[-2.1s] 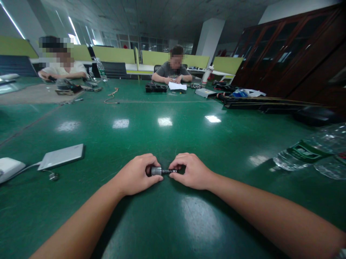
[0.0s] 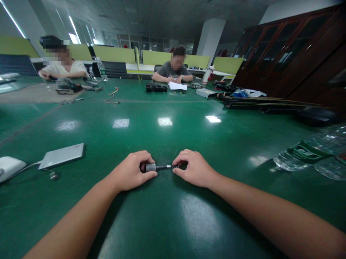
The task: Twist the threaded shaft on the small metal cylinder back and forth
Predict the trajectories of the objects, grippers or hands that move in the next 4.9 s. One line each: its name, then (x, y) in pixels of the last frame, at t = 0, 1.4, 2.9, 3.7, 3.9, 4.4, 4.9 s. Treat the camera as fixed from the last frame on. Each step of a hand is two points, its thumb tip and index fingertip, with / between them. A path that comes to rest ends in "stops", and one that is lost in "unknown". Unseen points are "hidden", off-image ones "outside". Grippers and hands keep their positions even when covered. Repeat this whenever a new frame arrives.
small metal cylinder with threaded shaft: (156, 168) (162, 173) (161, 172) (160, 171) stops
left hand: (157, 174)/(153, 168) (163, 179)/(161, 173) (163, 179)/(160, 173) (161, 177)/(158, 171) stops
right hand: (175, 170)/(173, 168) (167, 179)/(165, 174) (169, 177)/(169, 174) (170, 175)/(169, 173) stops

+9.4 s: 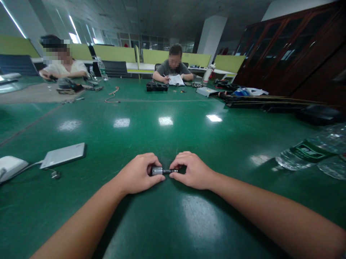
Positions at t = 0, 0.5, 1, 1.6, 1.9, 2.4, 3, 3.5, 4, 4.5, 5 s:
right hand: (171, 175)/(171, 173) (172, 174)/(172, 172) (173, 173)/(173, 172) (174, 172)/(174, 171) (175, 172)/(174, 171) (177, 167)/(177, 167) (171, 174)/(167, 171) (169, 173)/(164, 169) (167, 175)/(162, 170) (168, 176)/(162, 170) (168, 176)/(165, 170)

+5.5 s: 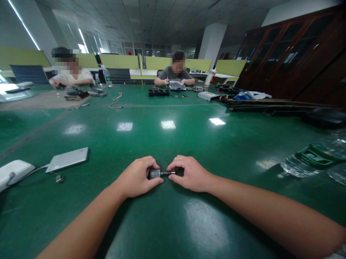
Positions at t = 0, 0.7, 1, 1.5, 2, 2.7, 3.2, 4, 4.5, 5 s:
right hand: (170, 177)/(167, 174) (171, 174)/(170, 172) (172, 174)/(170, 172) (175, 172)/(173, 171) (173, 173)/(171, 171) (169, 179)/(163, 173) (169, 180)/(165, 175) (170, 181)/(167, 176) stops

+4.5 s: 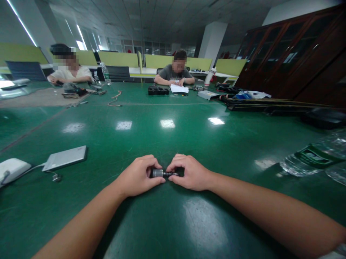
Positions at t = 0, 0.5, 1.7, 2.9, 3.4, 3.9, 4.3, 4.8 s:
small metal cylinder with threaded shaft: (162, 173) (161, 173) (160, 172) (158, 170) (156, 168) (159, 170) (162, 172) (163, 173)
left hand: (164, 180)/(161, 173) (164, 180)/(160, 173) (161, 178)/(158, 172) (159, 175)/(156, 170) (157, 174)/(154, 169) (161, 177)/(159, 171) (163, 179)/(163, 172) (165, 178)/(163, 173)
right hand: (171, 178)/(167, 175) (170, 178)/(168, 175) (171, 176)/(169, 173) (172, 174)/(171, 171) (175, 170)/(173, 169) (170, 173)/(166, 167) (168, 175)/(165, 171) (168, 179)/(165, 174)

